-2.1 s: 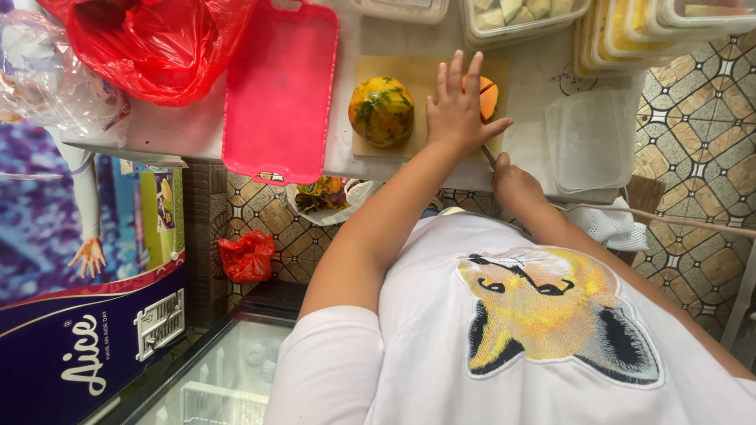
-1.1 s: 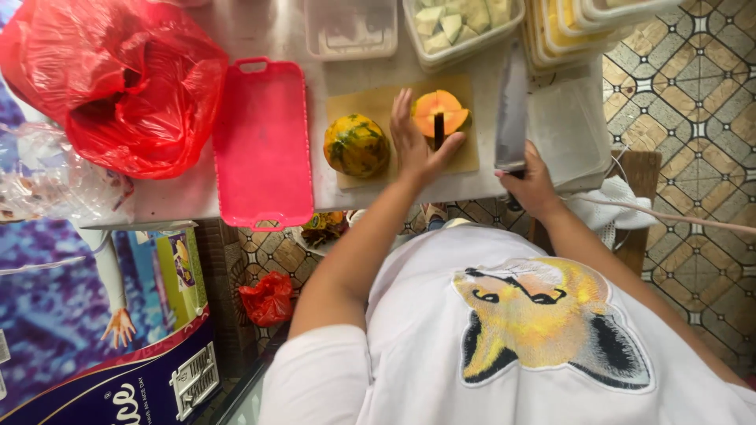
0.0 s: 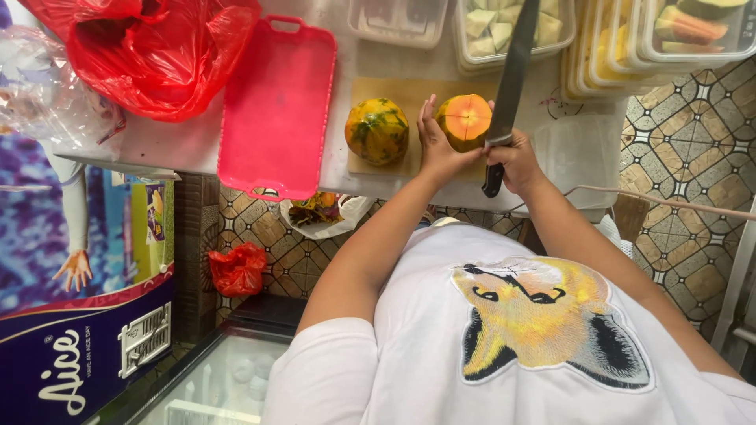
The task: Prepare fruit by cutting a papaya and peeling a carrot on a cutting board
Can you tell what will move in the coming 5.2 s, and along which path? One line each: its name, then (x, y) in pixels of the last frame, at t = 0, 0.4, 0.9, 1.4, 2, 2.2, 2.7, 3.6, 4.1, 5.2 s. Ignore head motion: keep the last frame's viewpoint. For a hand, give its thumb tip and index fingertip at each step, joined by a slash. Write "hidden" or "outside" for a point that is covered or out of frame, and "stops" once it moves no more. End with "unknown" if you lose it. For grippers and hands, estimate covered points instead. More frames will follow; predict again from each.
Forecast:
large kitchen knife with black handle: (509, 94) (497, 95) (505, 107) (499, 134) (489, 136) (487, 139) (490, 150) (530, 211) (518, 131) (495, 121)
papaya half with flat orange cut top: (464, 122) (463, 123) (466, 120) (466, 119) (467, 118) (467, 117) (476, 113) (480, 118) (465, 130) (457, 129)
left hand: (483, 152)/(433, 94) (478, 151)/(445, 96) (479, 146)/(454, 90) (481, 144)/(446, 96) (480, 146)/(445, 97) (480, 147)/(440, 95) (502, 127)/(501, 93) (496, 130)/(495, 104) (429, 155)/(499, 92) (484, 98)/(480, 95)
right hand: (483, 168)/(483, 148) (483, 166)/(484, 153) (513, 159)/(517, 152) (524, 162)/(535, 159) (513, 171)/(524, 167) (506, 169)/(518, 167) (501, 168)/(513, 167) (545, 240)/(552, 233) (487, 181)/(489, 155) (456, 169)/(481, 130)

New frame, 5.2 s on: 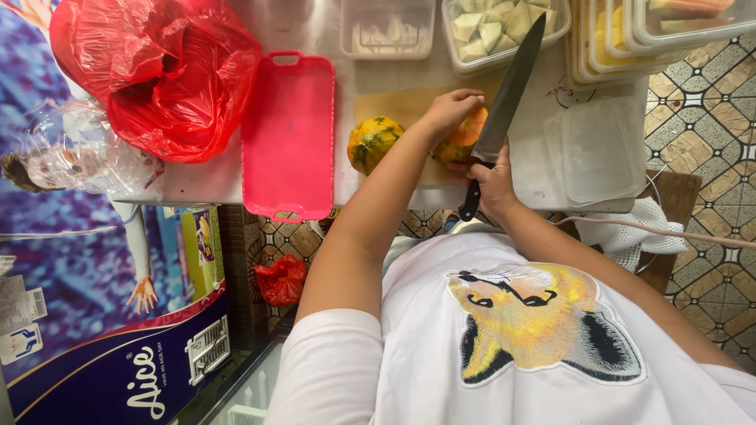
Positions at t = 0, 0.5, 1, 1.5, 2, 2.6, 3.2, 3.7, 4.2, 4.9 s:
large kitchen knife with black handle: (500, 119) (499, 99) (520, 99) (508, 114) (519, 148) (480, 161) (477, 153) (480, 150) (484, 159) (481, 159)
papaya half with flat orange cut top: (462, 132) (471, 133) (469, 134) (468, 133) (472, 131) (479, 126) (480, 124) stops
left hand: (486, 98)/(484, 93) (469, 102)/(468, 102) (454, 86)/(461, 100) (469, 84)/(485, 106) (478, 172)/(460, 103) (484, 160)/(471, 97) (472, 162)/(467, 96) stops
right hand: (465, 172)/(486, 130) (494, 156)/(485, 102) (513, 154)/(514, 111) (482, 167)/(495, 130) (516, 186)/(527, 159) (483, 197)/(487, 150) (475, 202)/(481, 154) (479, 197)/(486, 150) (487, 192)/(492, 189) (483, 194)/(490, 183)

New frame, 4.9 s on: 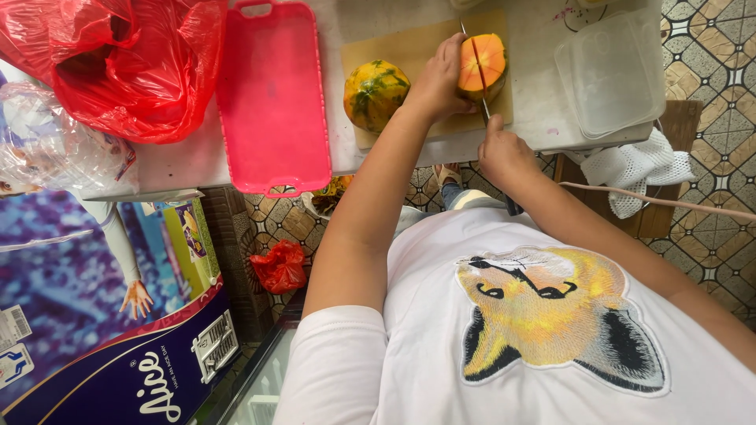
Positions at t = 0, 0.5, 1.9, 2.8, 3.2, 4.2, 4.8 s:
large kitchen knife with black handle: (486, 106) (488, 121) (415, 131) (401, 116) (420, 130) (498, 123) (450, 111)
papaya half with flat orange cut top: (481, 67) (487, 66) (474, 87) stops
papaya half with rounded green-yellow end: (377, 96) (377, 96) (384, 102) (387, 101) (388, 107) (381, 98) (394, 99)
left hand: (475, 113)/(462, 36) (500, 98)/(500, 28) (407, 131)/(347, 89) (399, 133)/(353, 93) (402, 145)/(354, 90) (411, 81)/(356, 57) (362, 83)/(356, 85)
right hand: (491, 145)/(496, 132) (485, 149)/(493, 122) (439, 161)/(445, 146) (435, 142)/(429, 133) (447, 153)/(439, 142) (514, 174)/(516, 153) (474, 150)/(468, 120)

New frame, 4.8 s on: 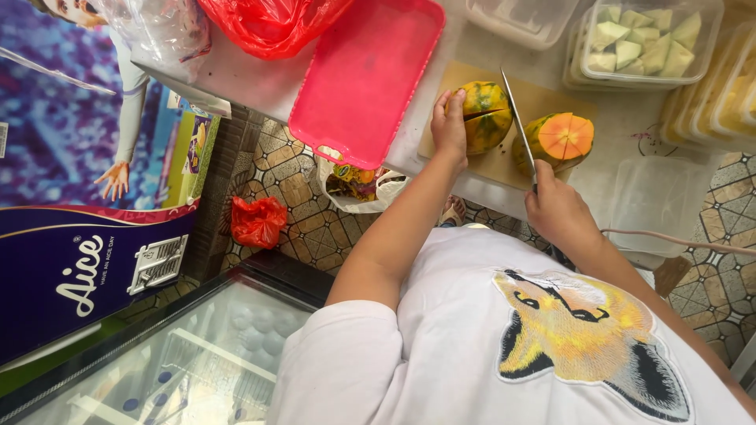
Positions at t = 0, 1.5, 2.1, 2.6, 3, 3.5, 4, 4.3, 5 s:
large kitchen knife with black handle: (527, 151) (517, 145) (518, 141) (509, 142) (501, 150) (517, 192) (556, 235) (552, 176) (530, 158)
papaya half with rounded green-yellow end: (482, 117) (489, 119) (490, 117) (492, 113) (495, 112) (495, 122) (496, 125) (499, 121) (491, 125)
left hand: (465, 88)/(451, 88) (496, 156)/(474, 87) (498, 153)/(471, 89) (502, 152)/(469, 87) (506, 143)/(500, 68) (506, 146)/(522, 91) (513, 133)/(512, 104) (522, 131)/(501, 86) (488, 165)/(482, 89)
right hand: (531, 194)/(537, 166) (535, 191)/(538, 172) (535, 183)/(549, 182) (517, 171)/(524, 165) (506, 175)/(509, 152) (531, 229)/(539, 226) (568, 276)/(574, 262) (554, 225)/(561, 209) (529, 196)/(539, 192)

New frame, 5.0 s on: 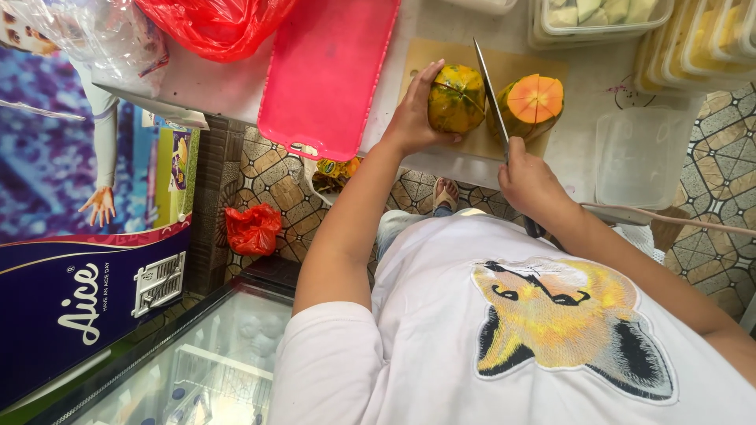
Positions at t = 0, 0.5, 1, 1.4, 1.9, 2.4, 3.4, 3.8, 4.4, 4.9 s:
large kitchen knife with black handle: (501, 128) (500, 122) (497, 123) (497, 122) (498, 124) (497, 116) (478, 125) (470, 116) (469, 122) (465, 108)
left hand: (460, 140)/(442, 63) (484, 119)/(466, 60) (477, 115)/(466, 68) (477, 132)/(419, 72) (483, 114)/(442, 75) (485, 116)/(441, 73) (473, 129)/(442, 73) (466, 132)/(447, 73) (461, 132)/(445, 73) (498, 105)/(476, 51)
right hand: (505, 167)/(514, 161) (504, 160)/(512, 153) (499, 159)/(508, 154) (500, 159)/(508, 153) (499, 159)/(507, 153) (502, 161)/(511, 141) (489, 162)/(495, 160) (483, 155)/(489, 148) (480, 159)/(483, 148) (475, 161)/(477, 137)

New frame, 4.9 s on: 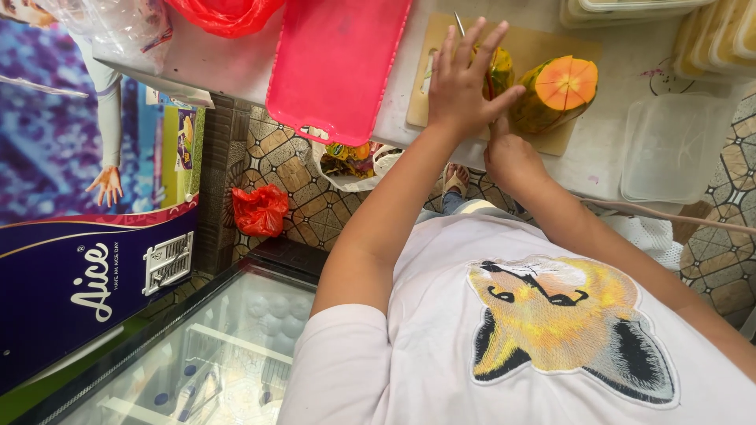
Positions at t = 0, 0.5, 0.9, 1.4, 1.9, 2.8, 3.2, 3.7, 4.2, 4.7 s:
large kitchen knife with black handle: (488, 92) (487, 119) (510, 177) (581, 182) (599, 119) (622, 110) (622, 110) (622, 110) (611, 118) (595, 149)
papaya half with rounded green-yellow end: (489, 74) (489, 75) (490, 75) (490, 78) (481, 84) (475, 86) (468, 91) (475, 83) (488, 78) (488, 83)
left hand: (523, 89)/(503, 28) (508, 86)/(505, 51) (508, 87)/(504, 52) (509, 86)/(500, 52) (493, 52)/(493, 37) (515, 57)/(506, 56) (473, 43)/(463, 51) (463, 44)/(453, 51) (509, 77)/(508, 72) (506, 73)/(507, 62)
right hand: (494, 149)/(497, 123) (486, 148)/(487, 126) (513, 221)/(519, 219) (549, 217)/(562, 207) (544, 150)/(590, 130) (442, 111)/(513, 86) (469, 118)/(507, 57) (494, 117)/(507, 52) (550, 154)/(588, 133) (572, 180)/(586, 167)

